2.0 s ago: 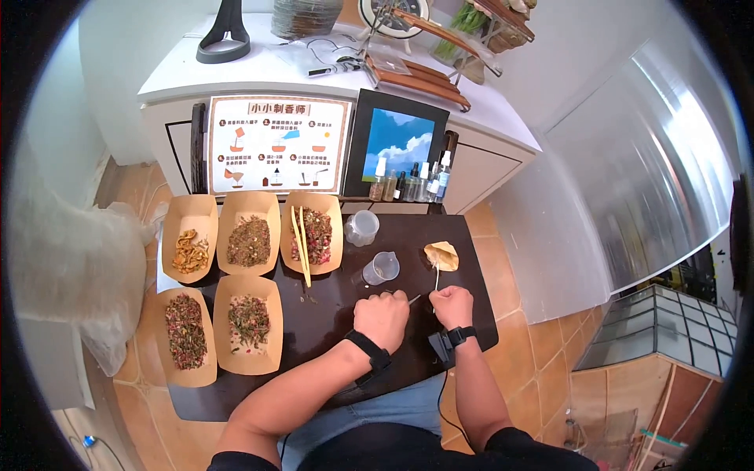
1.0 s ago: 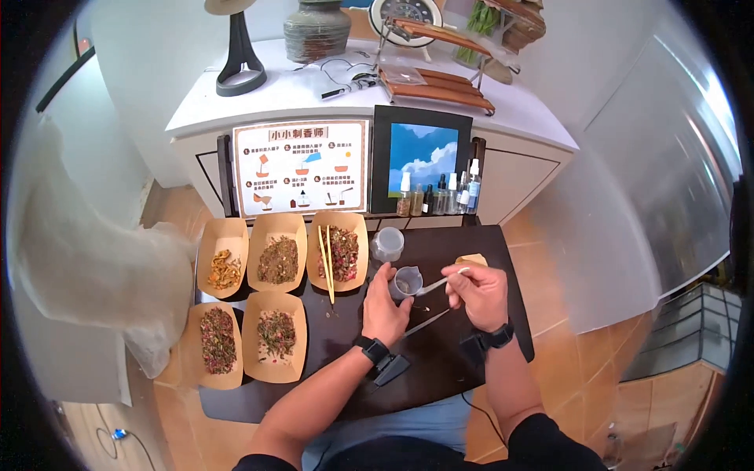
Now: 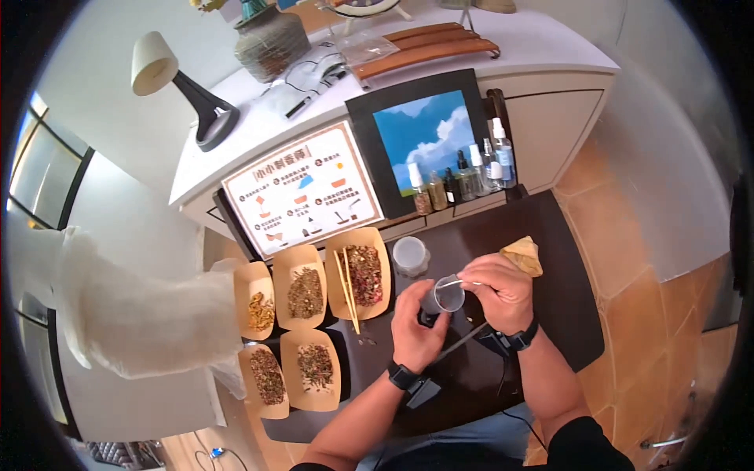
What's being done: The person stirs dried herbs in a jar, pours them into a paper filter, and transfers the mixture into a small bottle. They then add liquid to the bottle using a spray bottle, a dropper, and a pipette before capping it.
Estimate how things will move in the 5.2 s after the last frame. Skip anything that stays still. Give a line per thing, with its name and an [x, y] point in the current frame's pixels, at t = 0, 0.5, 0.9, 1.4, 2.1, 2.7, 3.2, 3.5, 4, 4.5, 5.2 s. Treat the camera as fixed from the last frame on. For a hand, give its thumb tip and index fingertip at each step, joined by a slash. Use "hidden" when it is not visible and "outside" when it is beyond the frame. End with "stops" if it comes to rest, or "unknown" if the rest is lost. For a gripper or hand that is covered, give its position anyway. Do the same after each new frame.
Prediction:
clear plastic measuring cup: [444, 296] [444, 302] [442, 302] [443, 300] [441, 301] [440, 302] [440, 301] [440, 301] [438, 299] [439, 292] [438, 310]
small white plastic spoon: [457, 283] [453, 293] [448, 300] [452, 300] [444, 290] [456, 287] [461, 287] [450, 286] [455, 280] [463, 274] [455, 296]
right hand: [469, 282]/[467, 274] [454, 290]/[456, 283] [446, 300]/[449, 296] [458, 292]/[462, 292] [452, 290]/[457, 284] [468, 278]/[468, 274] [471, 277]/[471, 272] [460, 285]/[458, 277] [467, 276]/[467, 265] [479, 268]/[480, 261] [465, 289]/[466, 281]

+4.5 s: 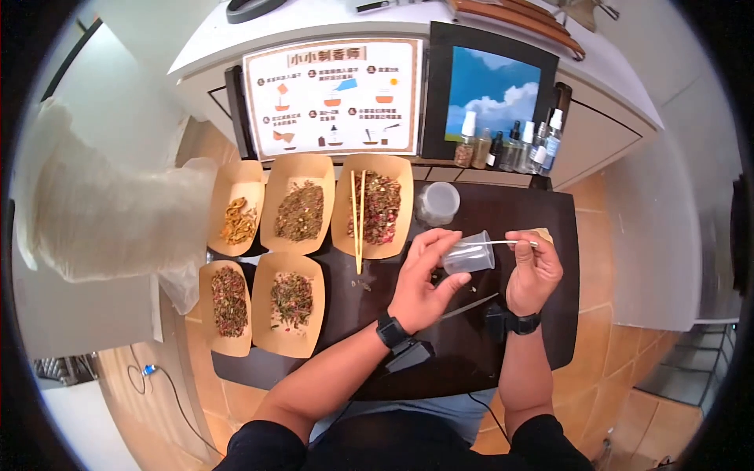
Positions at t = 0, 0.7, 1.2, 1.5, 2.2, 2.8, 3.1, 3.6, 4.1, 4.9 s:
clear plastic measuring cup: [469, 253] [461, 272] [451, 269] [434, 274] [438, 273] [429, 268] [434, 271] stops
small white plastic spoon: [500, 243] [491, 263] [493, 274] [484, 282] [487, 277] [482, 274] [492, 272] [480, 275] [493, 287] [494, 279]
left hand: [466, 277]/[458, 234] [431, 245]/[451, 244] [418, 237]/[448, 243] stops
right hand: [520, 242]/[521, 235] [504, 258]/[506, 251] [496, 278]/[510, 271] [485, 288]/[500, 277] [492, 279]/[504, 270] [494, 283]/[493, 278] [497, 284]/[499, 276] [483, 300]/[488, 292] [486, 303]/[494, 290] [489, 297]/[495, 287]

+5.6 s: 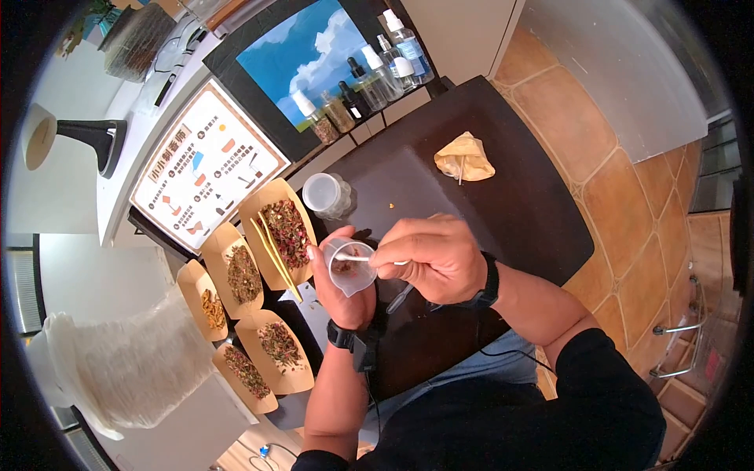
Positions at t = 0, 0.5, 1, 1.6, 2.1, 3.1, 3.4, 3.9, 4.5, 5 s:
small white plastic spoon: [370, 259] [378, 259] [378, 251] [380, 246] [372, 262] [375, 266] [375, 253] stops
right hand: [382, 270]/[378, 265] [379, 270]/[383, 263] [382, 259]/[383, 251] [383, 256]/[382, 245] [378, 282]/[380, 268] [379, 273]/[378, 257] [383, 268]/[381, 256] [377, 266]/[379, 248] [381, 268]/[388, 253] [379, 274]/[382, 254]

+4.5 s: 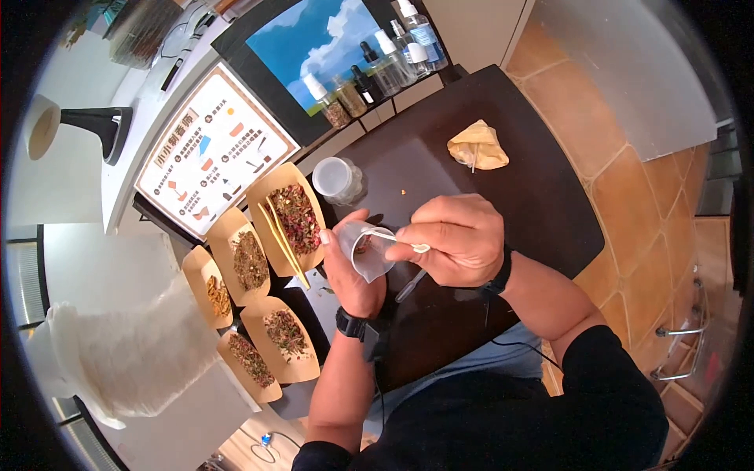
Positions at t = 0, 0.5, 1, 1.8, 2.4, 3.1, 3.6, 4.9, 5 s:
small white plastic spoon: [395, 239] [390, 239] [386, 240] [385, 259] [399, 234] [391, 240] [400, 231] stops
right hand: [395, 254]/[402, 239] [392, 260]/[396, 239] [391, 256]/[395, 240] [391, 271]/[389, 264] [405, 237]/[404, 231] [395, 248]/[394, 240] [406, 228]/[406, 223] [395, 234]/[403, 224] [395, 232]/[404, 222]

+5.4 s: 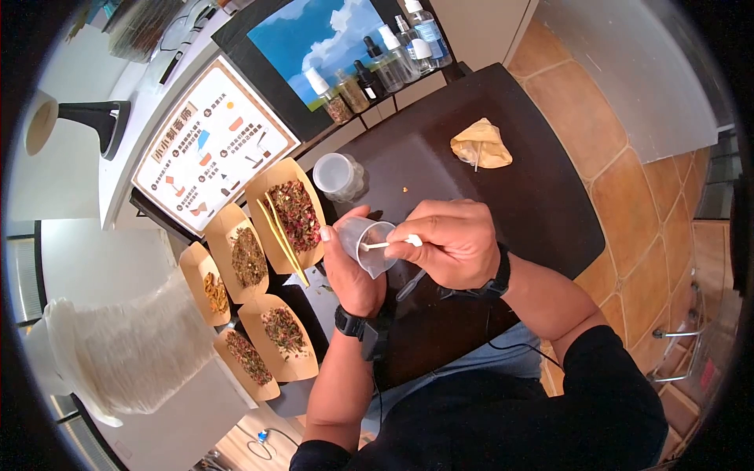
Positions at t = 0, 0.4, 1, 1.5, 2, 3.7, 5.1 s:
left hand: [320, 227]/[362, 210] [320, 228]/[363, 211] [318, 228]/[361, 209] [317, 227]/[358, 209] [315, 228]/[355, 207] [329, 230]/[361, 205] [338, 229]/[361, 206]
right hand: [393, 250]/[395, 237] [392, 254]/[398, 239] [394, 250]/[401, 231] [410, 245]/[428, 143] [432, 374]/[441, 358] [543, 389]/[543, 367] [539, 366]/[516, 372]

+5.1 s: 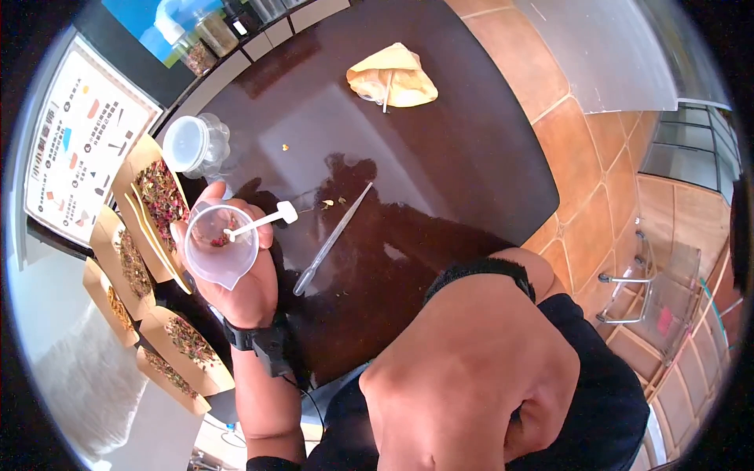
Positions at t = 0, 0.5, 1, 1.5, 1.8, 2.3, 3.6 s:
clear plastic measuring cup: [222, 244] [232, 239] [231, 232] [234, 224] [231, 231] [230, 228] [229, 221]
small white plastic spoon: [260, 221] [274, 218] [221, 243] [217, 237] [210, 251] [211, 265] [221, 254]
left hand: [184, 229]/[214, 187] [173, 227]/[218, 190] [166, 231]/[222, 190] stops
right hand: [494, 460]/outside outside [259, 251]/[266, 131] [227, 242]/[230, 226] [223, 257]/[220, 247] [227, 281]/[219, 268] [241, 271]/[232, 260]

